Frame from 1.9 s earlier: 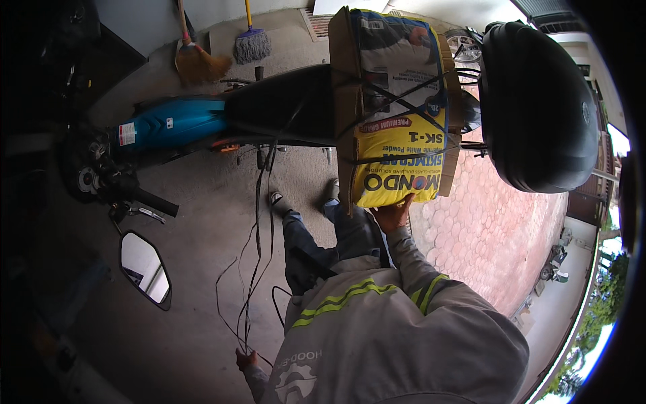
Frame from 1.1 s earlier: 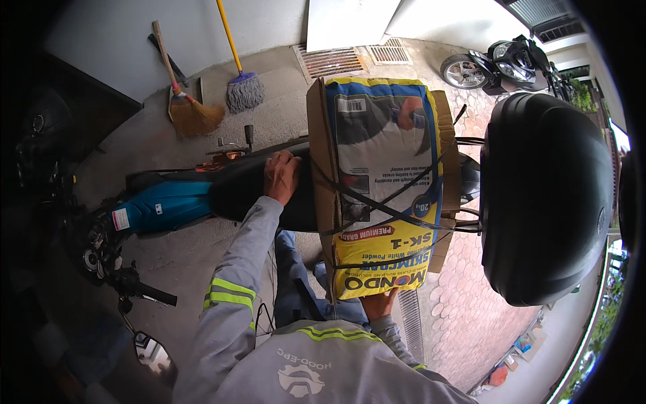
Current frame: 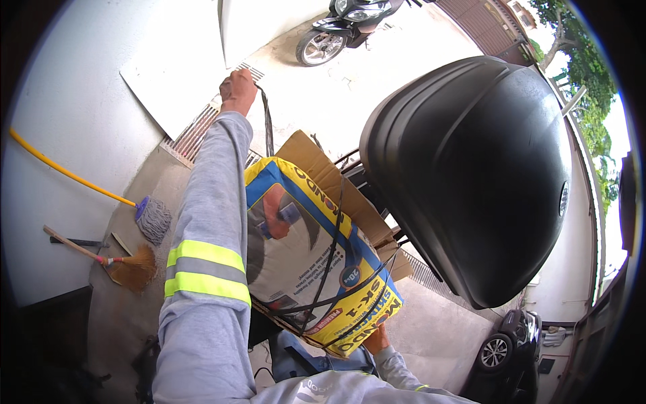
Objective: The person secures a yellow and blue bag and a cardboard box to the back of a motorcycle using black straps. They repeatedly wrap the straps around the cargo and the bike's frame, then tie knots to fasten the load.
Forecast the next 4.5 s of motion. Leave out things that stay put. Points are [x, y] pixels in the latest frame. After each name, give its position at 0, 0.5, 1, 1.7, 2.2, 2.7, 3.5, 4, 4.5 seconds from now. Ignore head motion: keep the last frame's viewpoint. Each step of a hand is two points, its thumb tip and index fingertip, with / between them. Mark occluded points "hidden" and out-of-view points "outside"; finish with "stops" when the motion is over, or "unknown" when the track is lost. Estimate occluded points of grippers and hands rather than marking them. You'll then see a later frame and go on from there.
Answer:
long black strap: [266, 113] [325, 91] [223, 104] [232, 285] [330, 170] [335, 170] [343, 163] [329, 153] [328, 162]
left hand: [246, 83]/[244, 84] outside [226, 49]/[227, 57] [230, 276]/[222, 268] [327, 162]/[320, 164] [333, 153]/[327, 151] [340, 160]/[336, 156] [337, 144]/[341, 146] [334, 166]/[339, 163]
right hand: [384, 319]/[363, 313] [377, 318]/[358, 312] [372, 318]/[355, 311] [368, 318]/[351, 310] [376, 322]/[355, 312] [378, 323]/[356, 313] [381, 323]/[366, 314] [383, 327]/[367, 319] [381, 333]/[368, 322]

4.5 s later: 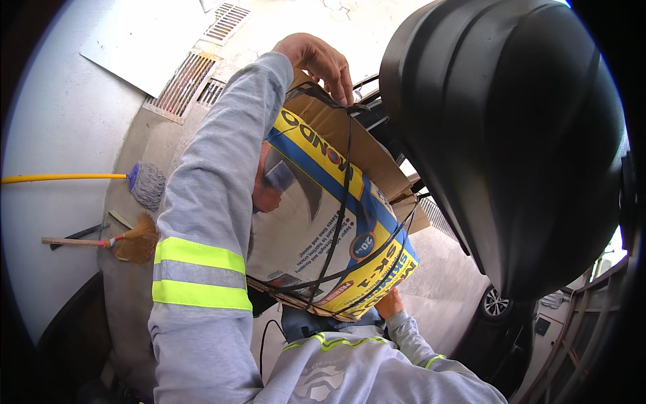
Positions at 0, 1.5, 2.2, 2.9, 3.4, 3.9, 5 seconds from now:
long black strap: [328, 98] [337, 89] [345, 82] [273, 98] [247, 107] [274, 86] hidden
left hand: [337, 103]/[343, 99] [328, 63]/[339, 43] [334, 62]/[326, 55] unknown

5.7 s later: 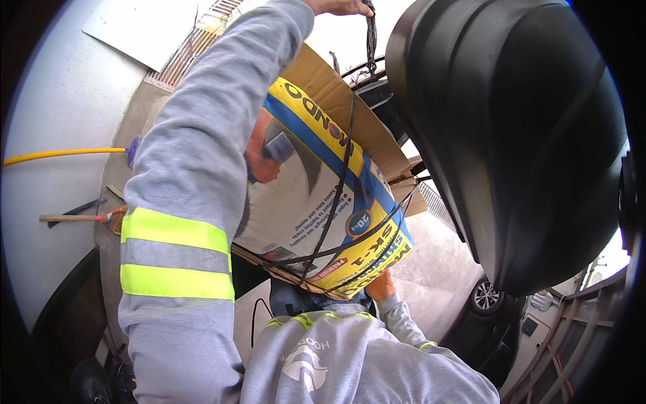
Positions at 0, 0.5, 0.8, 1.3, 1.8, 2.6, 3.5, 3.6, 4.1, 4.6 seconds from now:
long black strap: [371, 42] [358, 84] [349, 93] [345, 80] [355, 85] [353, 84] [353, 87] [355, 91] [344, 93] [314, 213]
left hand: [364, 17]/[358, 5] [358, 75]/[353, 62] [357, 70]/[360, 57] [350, 53]/[347, 45] [355, 40]/[353, 34] [363, 58]/[356, 45] [358, 63]/[347, 51] [363, 66]/[358, 51] [348, 58]/[348, 43] [346, 193]/[348, 180]
right hand: [380, 273]/[370, 256] [389, 266]/[369, 253] [387, 262]/[367, 249] [382, 258]/[364, 249] [377, 267]/[366, 250] [375, 268]/[367, 249] [385, 263]/[367, 248] [386, 262]/[368, 248] [383, 262]/[363, 251] [362, 261]/[344, 243]

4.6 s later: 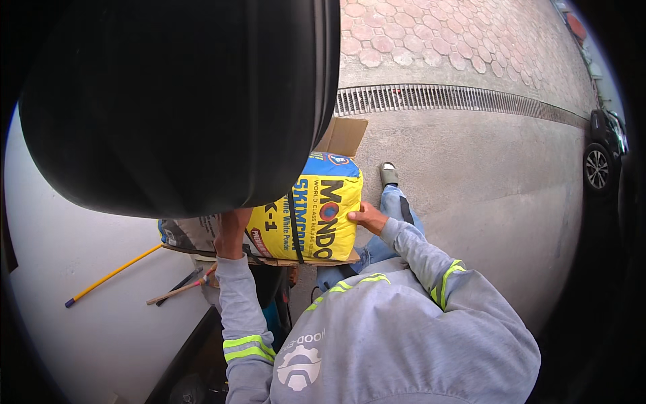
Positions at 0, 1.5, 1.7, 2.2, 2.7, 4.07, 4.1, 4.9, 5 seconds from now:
left hand: [247, 176]/[238, 167] [306, 242]/[305, 227] [303, 229]/[304, 214] [305, 225]/[305, 215] [209, 259]/[206, 252] [204, 166]/[194, 157] [218, 168]/[207, 158] [259, 155]/[256, 165] [256, 154]/[254, 167]
right hand: [349, 215]/[337, 204] [359, 177]/[350, 179] [364, 172]/[357, 175] [369, 176]/[362, 180] [369, 172]/[361, 176] [364, 176]/[352, 169] [362, 176]/[349, 168] [365, 163]/[348, 136] [364, 160]/[351, 135]

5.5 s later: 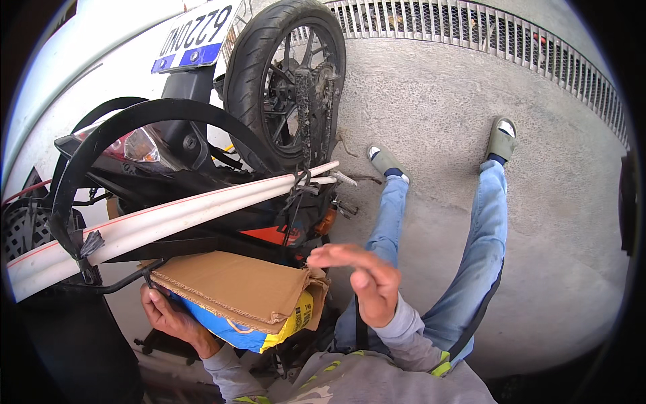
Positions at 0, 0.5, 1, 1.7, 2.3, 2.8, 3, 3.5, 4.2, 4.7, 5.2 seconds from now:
left hand: [148, 291]/[161, 290] [147, 295]/[156, 284] [147, 298]/[154, 284] [146, 309]/[138, 298] [142, 290]/[126, 279] [159, 332]/[126, 281] [168, 335]/[131, 280] [145, 327]/[134, 298] [344, 242]/[333, 229] [294, 195]/[303, 194] [287, 200]/[291, 197]
right hand: [345, 278]/[326, 251] [301, 197]/[303, 178] [308, 201]/[307, 200] [301, 201]/[314, 188] [299, 196]/[303, 205] [313, 195]/[318, 197] [303, 198]/[313, 201] [326, 190]/[335, 175] [322, 190]/[325, 184] [315, 186]/[314, 183] [313, 191]/[313, 186]

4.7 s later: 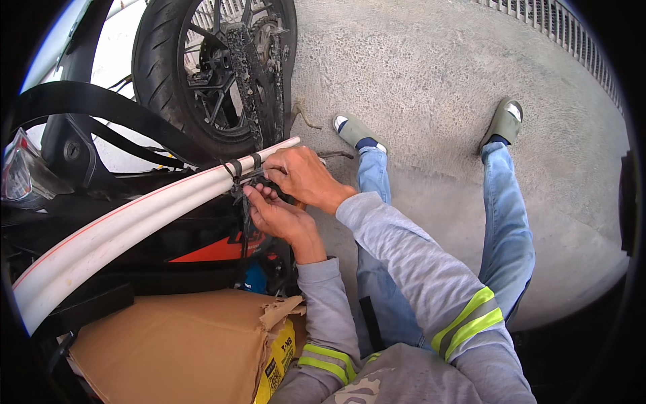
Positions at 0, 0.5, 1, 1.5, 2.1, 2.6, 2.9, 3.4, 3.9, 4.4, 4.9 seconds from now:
short knotted black strap: [245, 188] [243, 191] [246, 185] [247, 181] [249, 191] [259, 185] [254, 189] [259, 180] [253, 178] [256, 177] [246, 176]
left hand: [244, 190]/[257, 186] [236, 199]/[242, 194] [238, 194]/[240, 187] [249, 183]/[249, 181] [267, 239]/[265, 229] [256, 204]/[265, 186] [251, 207]/[254, 205] [259, 200]/[258, 191] [256, 190]/[248, 184] [253, 185]/[247, 177] [256, 187]/[250, 177]
right hand: [270, 173]/[269, 169] [268, 180]/[268, 173] [280, 169]/[280, 166] [275, 180]/[270, 170] [255, 198]/[265, 202] [300, 208]/[305, 205] [282, 187]/[289, 183] [267, 157]/[268, 170] [272, 190]/[280, 190] [273, 166]/[279, 167] [261, 184]/[242, 153]

